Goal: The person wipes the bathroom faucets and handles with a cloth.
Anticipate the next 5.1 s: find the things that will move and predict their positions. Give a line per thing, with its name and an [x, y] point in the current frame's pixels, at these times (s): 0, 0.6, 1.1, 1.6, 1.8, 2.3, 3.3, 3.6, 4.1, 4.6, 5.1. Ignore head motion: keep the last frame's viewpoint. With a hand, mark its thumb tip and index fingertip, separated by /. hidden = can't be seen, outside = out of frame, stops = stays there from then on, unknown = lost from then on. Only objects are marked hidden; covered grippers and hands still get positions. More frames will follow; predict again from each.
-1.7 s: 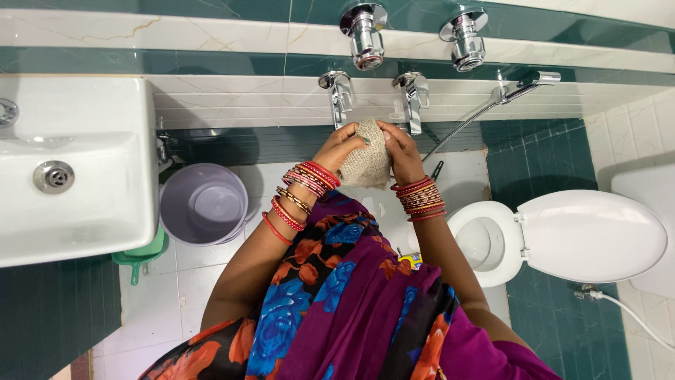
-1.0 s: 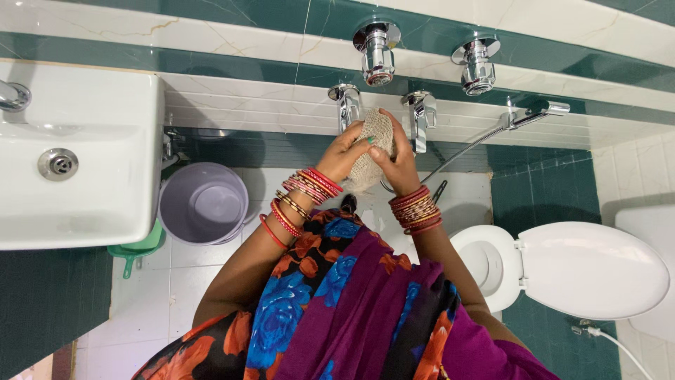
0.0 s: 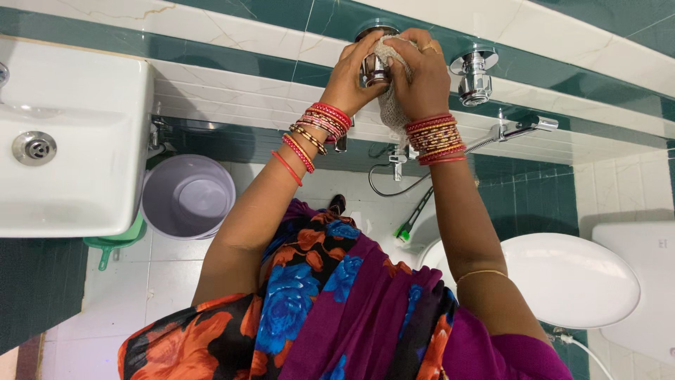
beige woven cloth: [393, 87] [387, 104] [387, 113] [394, 100] [385, 110] [377, 132] [380, 133] [374, 143] [357, 136] [339, 108] [365, 59]
left hand: [385, 88]/[380, 30] [387, 93]/[384, 35] [384, 93]/[381, 35] [386, 94]/[382, 34] [386, 92]/[382, 33] [384, 100]/[385, 44] [374, 112]/[362, 82] [376, 129]/[369, 112] [340, 124]/[325, 101] [335, 107]/[345, 98] [363, 58]/[359, 56]
right hand: [393, 61]/[388, 43] [395, 84]/[389, 67] [397, 82]/[391, 65] [401, 60]/[395, 46] [401, 78]/[398, 61] [403, 96]/[404, 80] [391, 110]/[398, 94] [396, 114]/[387, 101] [370, 130]/[375, 120] [364, 133]/[361, 121] [454, 90]/[471, 68]

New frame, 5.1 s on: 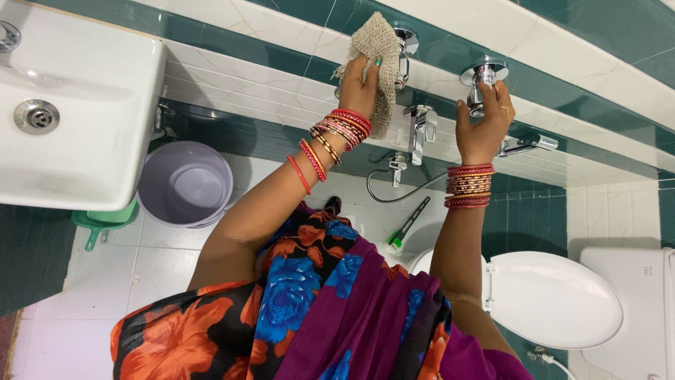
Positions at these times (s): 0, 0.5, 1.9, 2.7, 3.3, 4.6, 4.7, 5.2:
beige woven cloth: [378, 65] [383, 80] [399, 59] [392, 74] [403, 109] [404, 82] [403, 78] [393, 77]
left hand: [376, 64]/[372, 62] [377, 73]/[372, 59] [404, 100]/[416, 76] [393, 122]/[391, 89] [387, 107]/[393, 97] [394, 79]/[395, 38] [394, 77]/[395, 35] [389, 79]/[394, 38]
right hand: [460, 106]/[480, 86] [459, 105]/[474, 89] [459, 108]/[469, 95] [415, 109]/[419, 93] [398, 124]/[421, 99] [417, 53]/[408, 35] [419, 56]/[409, 35] [407, 71]/[398, 47]

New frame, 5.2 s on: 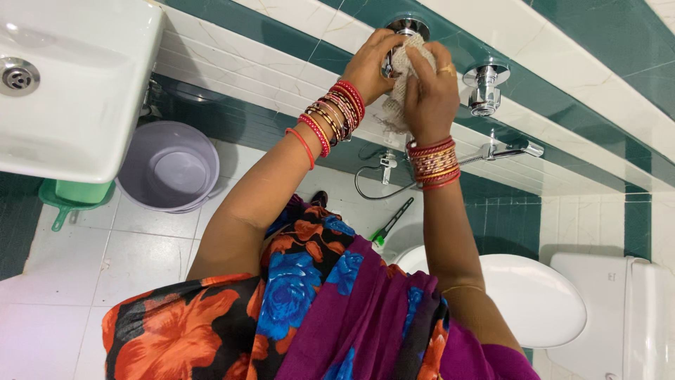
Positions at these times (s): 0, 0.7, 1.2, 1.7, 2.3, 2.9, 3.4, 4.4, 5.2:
beige woven cloth: [403, 79] [390, 107] [377, 137] [370, 208] [364, 209] [404, 222] [403, 206] [484, 166] [466, 139]
left hand: [395, 80]/[403, 39] [391, 77]/[405, 32] [370, 95]/[380, 51] [350, 201]/[357, 179] [359, 204]/[358, 183] [400, 214]/[399, 201] [421, 204]/[422, 191] [446, 169]/[455, 147] [448, 137]/[465, 83]
right hand: [417, 74]/[411, 49] [423, 72]/[428, 55] [401, 109]/[407, 91] [393, 188]/[377, 172] [393, 205]/[382, 180] [409, 221]/[401, 204] [415, 192]/[415, 169] [490, 161]/[498, 146] [467, 143]/[475, 118]

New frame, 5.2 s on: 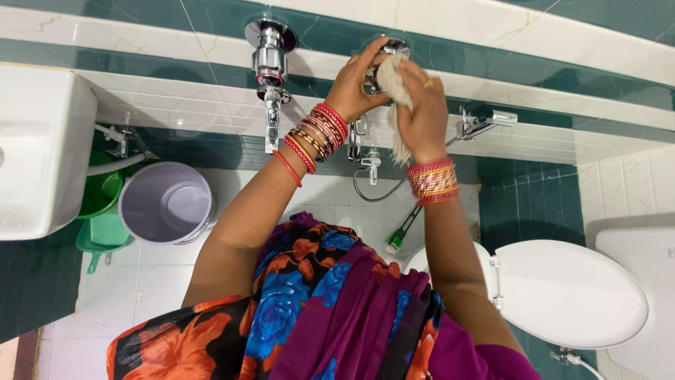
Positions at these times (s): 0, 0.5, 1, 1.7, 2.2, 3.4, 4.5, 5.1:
beige woven cloth: [397, 97] [396, 91] [396, 101] [389, 106] [396, 103] [389, 100] [392, 104] [381, 129]
left hand: [392, 101]/[386, 37] [391, 100]/[385, 38] [389, 104]/[385, 43] [388, 105]/[386, 44] [390, 103]/[385, 42] [387, 100]/[382, 39] [386, 102]/[382, 40] [388, 110]/[388, 50]
right hand: [402, 102]/[397, 71] [401, 91]/[399, 63] [406, 89]/[413, 70] [398, 85]/[403, 72] [409, 73]/[408, 73] [394, 85]/[396, 68] [405, 81]/[411, 70] [409, 99]/[405, 86]

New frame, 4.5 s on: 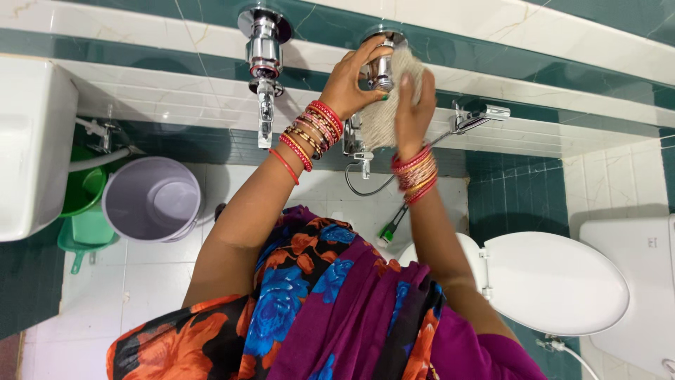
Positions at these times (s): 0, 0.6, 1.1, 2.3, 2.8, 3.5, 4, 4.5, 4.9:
beige woven cloth: [391, 100] [380, 126] [373, 134] [387, 93] [389, 81] [395, 107] [391, 112] stops
left hand: [386, 99]/[383, 37] [387, 107]/[389, 47] [387, 108]/[391, 50] [389, 106]/[389, 41] [393, 102]/[393, 39] [389, 105]/[388, 44] [387, 103]/[385, 45] stops
right hand: [405, 78]/[411, 68] [409, 97]/[404, 84] [401, 86]/[385, 82] [394, 105]/[388, 78] [393, 91]/[386, 69] [401, 100]/[403, 82] [407, 88]/[414, 73] [401, 95]/[414, 78] [399, 89]/[409, 75]

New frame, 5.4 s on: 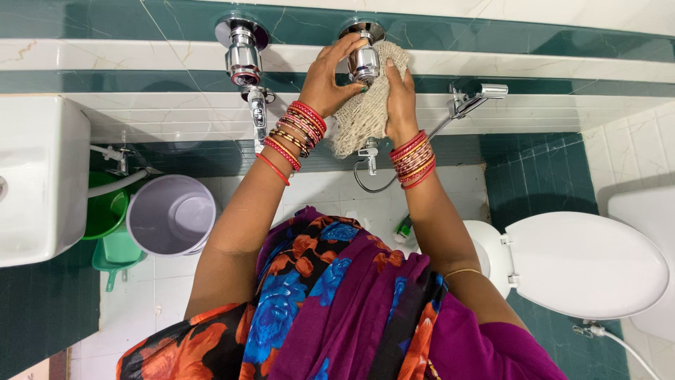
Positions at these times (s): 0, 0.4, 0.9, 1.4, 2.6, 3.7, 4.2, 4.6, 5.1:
beige woven cloth: [370, 103] [370, 101] [375, 101] [378, 147] [350, 137] [351, 128] stops
left hand: [364, 93]/[357, 33] [366, 92]/[360, 33] [368, 92]/[358, 32] [340, 130]/[336, 111] [340, 135]/[341, 128] stops
right hand: [392, 66]/[384, 59] [388, 70]/[386, 62] [386, 74]/[390, 62] [378, 128]/[382, 114] [353, 132]/[345, 114] [352, 118]/[350, 100] [356, 115]/[357, 97] [358, 123]/[356, 104] [354, 116]/[353, 98]

